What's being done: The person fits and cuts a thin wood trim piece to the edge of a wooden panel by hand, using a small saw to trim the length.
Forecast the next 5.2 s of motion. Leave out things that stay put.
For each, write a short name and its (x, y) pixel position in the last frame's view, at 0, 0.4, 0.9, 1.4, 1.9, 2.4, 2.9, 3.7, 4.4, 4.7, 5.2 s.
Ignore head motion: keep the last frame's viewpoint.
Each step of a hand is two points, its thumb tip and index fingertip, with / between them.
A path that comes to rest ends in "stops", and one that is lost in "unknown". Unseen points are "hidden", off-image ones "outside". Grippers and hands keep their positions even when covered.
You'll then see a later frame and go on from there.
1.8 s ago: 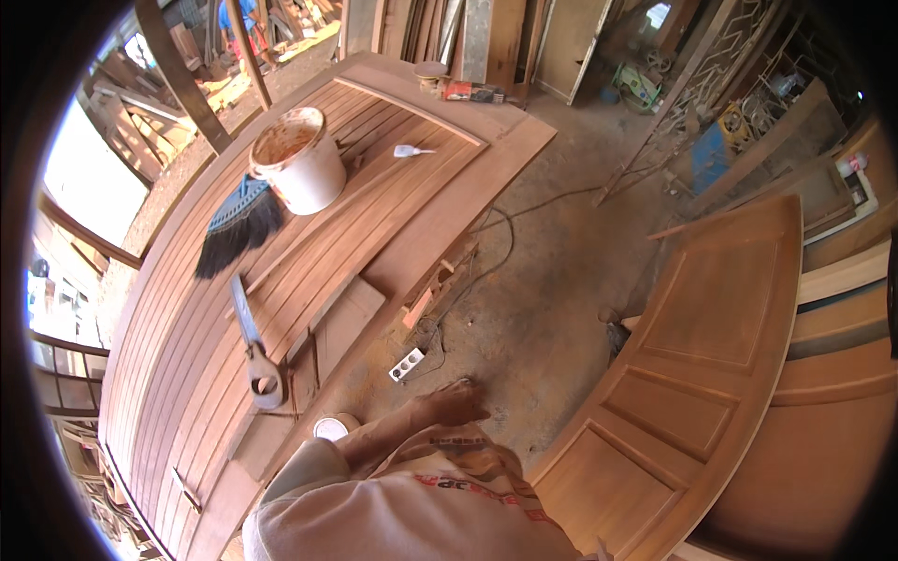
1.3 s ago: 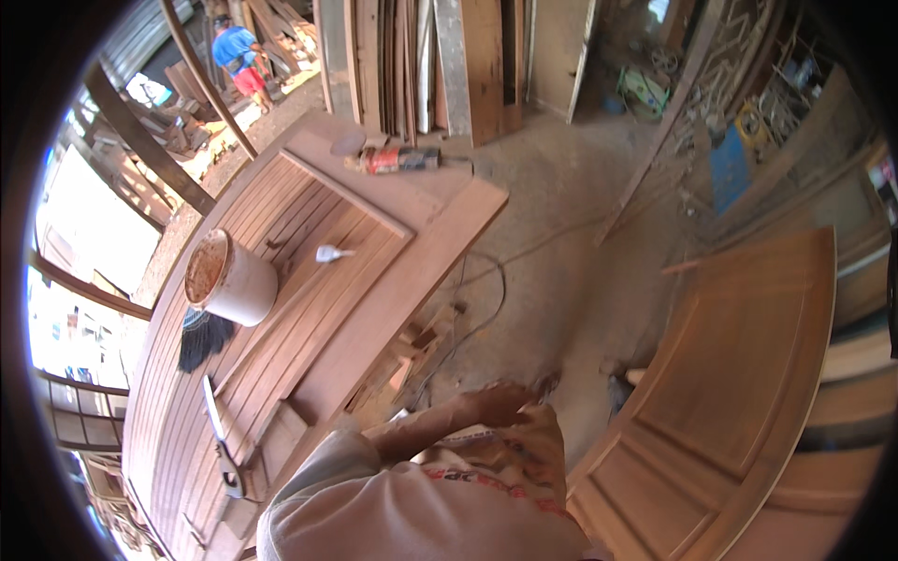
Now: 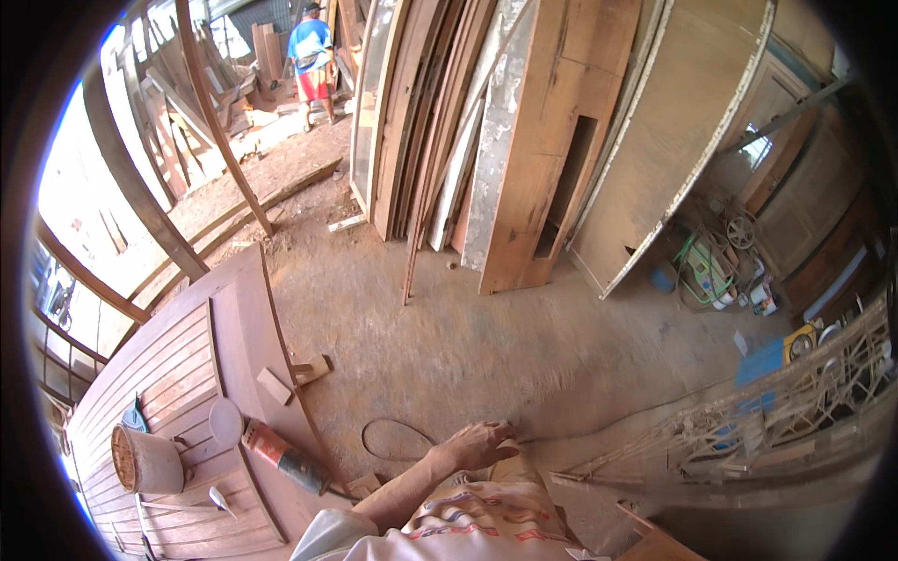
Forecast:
long thin wood trim strip: (436, 147) (436, 147) (436, 147) (436, 147) (455, 84) (459, 87) (460, 100) (450, 104) (487, 35) (462, 85) (444, 113)
long thin wood trim strip: (442, 150) (442, 150) (442, 150) (442, 150) (461, 85) (467, 83) (463, 96) (453, 95) (483, 30) (456, 74) (437, 98)
slender reddish wood strip: (484, 77) (484, 77) (484, 77) (484, 77) (484, 77) (484, 77) (485, 58) (457, 59) (520, 3) (485, 38) (474, 85)
left hand: (514, 453)/(510, 433) (475, 371)/(465, 362) (451, 274)/(441, 278) (438, 139)/(428, 136) (438, 128)/(432, 131) (440, 136)/(430, 138) (441, 137)/(431, 138) (433, 135)/(425, 136) (436, 140)/(431, 139) (426, 138)/(425, 140) (423, 133)/(417, 138)
right hand: (540, 499)/(545, 503) (544, 390)/(548, 398) (506, 307)/(510, 314) (493, 237)/(495, 247) (446, 107)/(447, 114) (450, 108)/(449, 112) (476, 103)/(483, 107) (456, 94)/(457, 93) (499, 76)/(498, 78) (490, 63)/(493, 72) (508, 50)/(505, 58)

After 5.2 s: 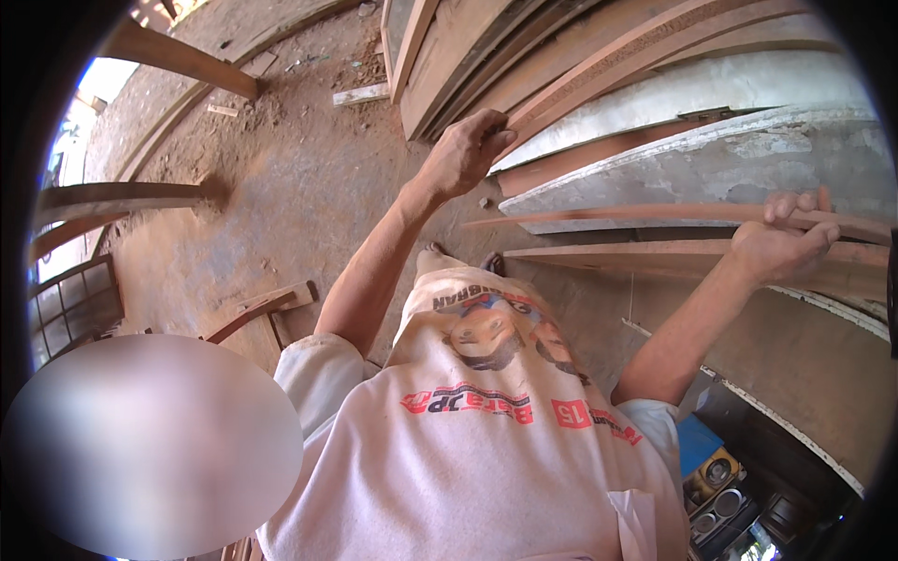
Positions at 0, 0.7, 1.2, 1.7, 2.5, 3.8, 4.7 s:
long thin wood trim strip: (589, 77) (567, 94) (516, 89) (546, 42) (201, 208) (118, 354) (109, 397)
long thin wood trim strip: (598, 88) (584, 108) (595, 99) (595, 99) (595, 99) (595, 99) hidden
slender reddish wood strip: (716, 213) (704, 273) (688, 252) (666, 205) (651, 141) (538, 206) hidden
left hand: (516, 138)/(501, 124) (516, 137)/(506, 125) (480, 130)/(478, 121) (471, 136)/(462, 124) (297, 230)/(288, 225) (184, 313)/(175, 305) (174, 388)/(176, 386)
right hand: (841, 233)/(813, 187) (814, 368)/(805, 270) (782, 302)/(738, 222) (775, 200)/(740, 164) (688, 116)/(672, 112) (679, 95)/(713, 93) (280, 119)/(286, 100)

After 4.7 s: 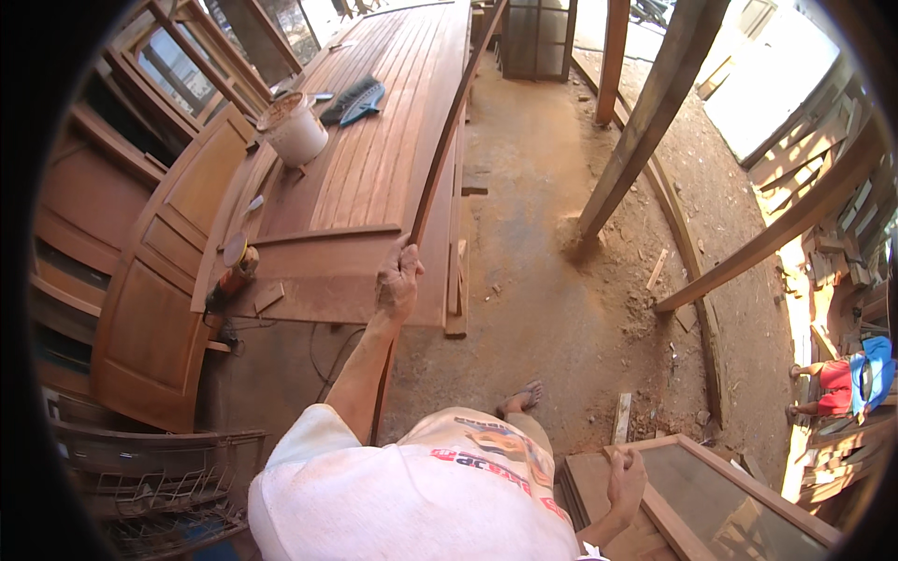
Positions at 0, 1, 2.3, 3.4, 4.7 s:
long thin wood trim strip: (436, 168) (434, 106) (426, 54) (441, 44) (445, 29)
left hand: (412, 245)/(414, 235) (425, 159)/(417, 158) (427, 71)/(419, 70) (437, 63)/(431, 61) (442, 36)/(433, 34)
right hand: (617, 454)/(631, 450) (597, 281)/(601, 284) (542, 123)/(545, 128) (444, 36)/(441, 32) (459, 9)/(459, 10)

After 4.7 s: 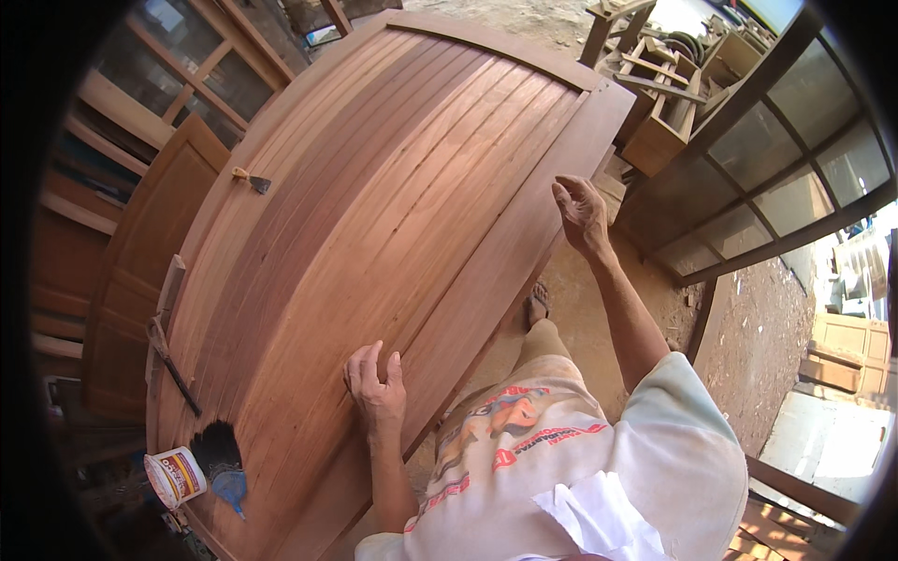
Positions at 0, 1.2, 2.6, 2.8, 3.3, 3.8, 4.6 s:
long thin wood trim strip: (446, 288) (536, 166) (541, 163) (539, 167) (469, 283) (374, 392) (298, 474)
left hand: (397, 356)/(379, 342) (517, 191)/(512, 180) (528, 193)/(524, 177) (529, 190)/(525, 176) (537, 180)/(527, 179) (400, 352)/(368, 358) (440, 500)/(435, 496)
right hand: (556, 186)/(559, 177) (577, 102)/(584, 104) (587, 101)/(594, 103) (587, 102)/(596, 106) (587, 96)/(598, 97) (520, 160)/(520, 151) (322, 444)/(308, 436)

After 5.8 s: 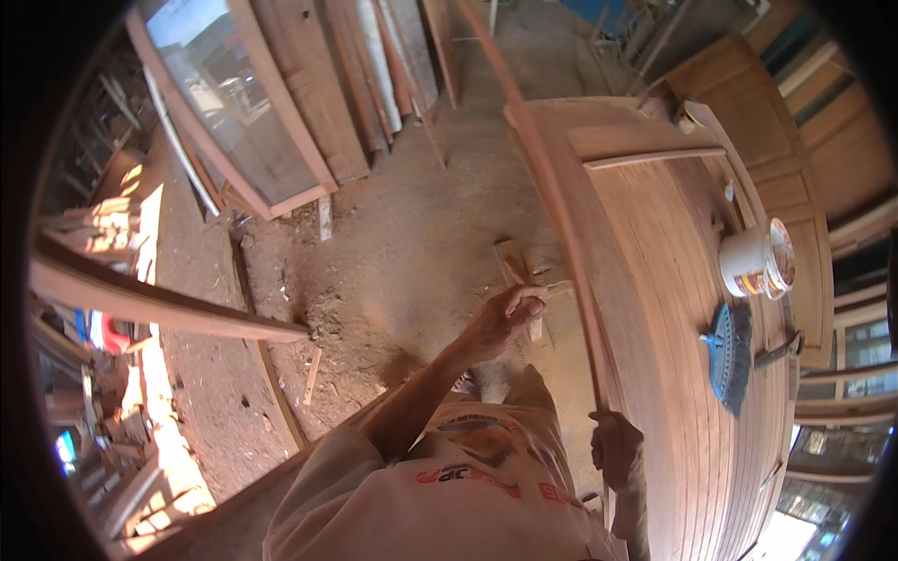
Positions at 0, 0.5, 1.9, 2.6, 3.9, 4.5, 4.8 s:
long thin wood trim strip: (582, 295) (505, 200) outside outside hidden hidden hidden
long thin wood trim strip: (400, 63) (400, 63) outside outside stops
left hand: (533, 304)/(537, 293) (477, 216)/(486, 226) (368, 6)/(362, 10) (368, 10)/(363, 14) (370, 16)/(368, 18) (365, 11)/(369, 14) (363, 8)/(368, 11)
right hand: (605, 415)/(591, 419) (525, 273)/(515, 293) outside outside outside stops

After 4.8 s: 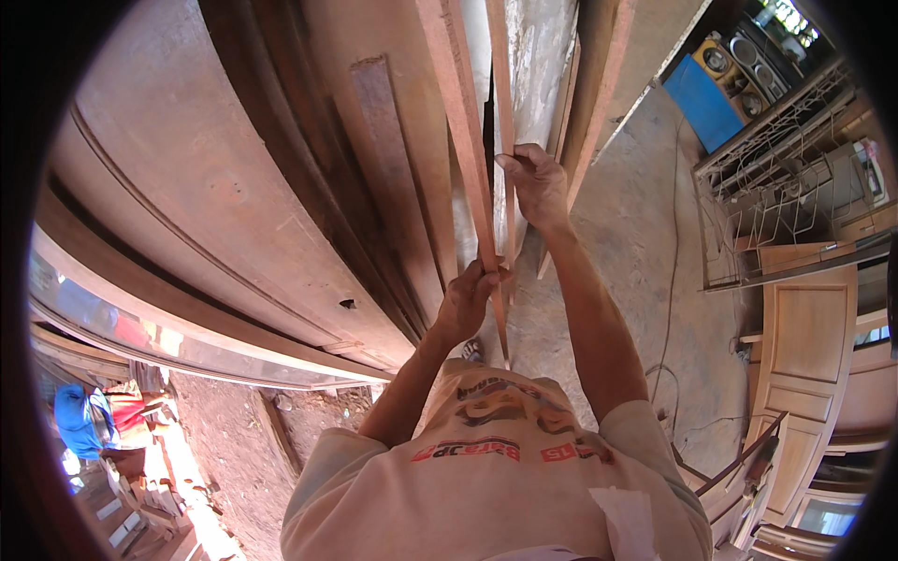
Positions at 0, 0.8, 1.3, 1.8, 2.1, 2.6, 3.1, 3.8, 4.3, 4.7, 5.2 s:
long thin wood trim strip: hidden hidden (464, 144) (464, 149) (466, 145) (470, 142) (470, 142) (466, 128) (472, 123) (522, 156) (665, 252)
long thin wood trim strip: (470, 154) (465, 156) (427, 159) (419, 157) (419, 161) (421, 159) (427, 160) (427, 151) (428, 146) (429, 151) (429, 186)
left hand: (492, 274)/(497, 263) (486, 280)/(493, 276) (473, 285)/(489, 275) (485, 282)/(485, 275) (482, 286)/(483, 280) (485, 287)/(485, 282) (486, 287)/(486, 285) (487, 285)/(487, 284) (487, 283)/(487, 282) (487, 284)/(485, 278) (478, 267)/(468, 272)
right hand: (501, 158)/(503, 154) (518, 159)/(520, 146) (504, 222)/(512, 206) (477, 206)/(486, 202) (477, 208)/(490, 205) (497, 185)/(511, 178) (508, 181)/(513, 176) (476, 195)/(486, 184) (493, 202)/(494, 191) (524, 223)/(522, 216) (649, 296)/(624, 286)

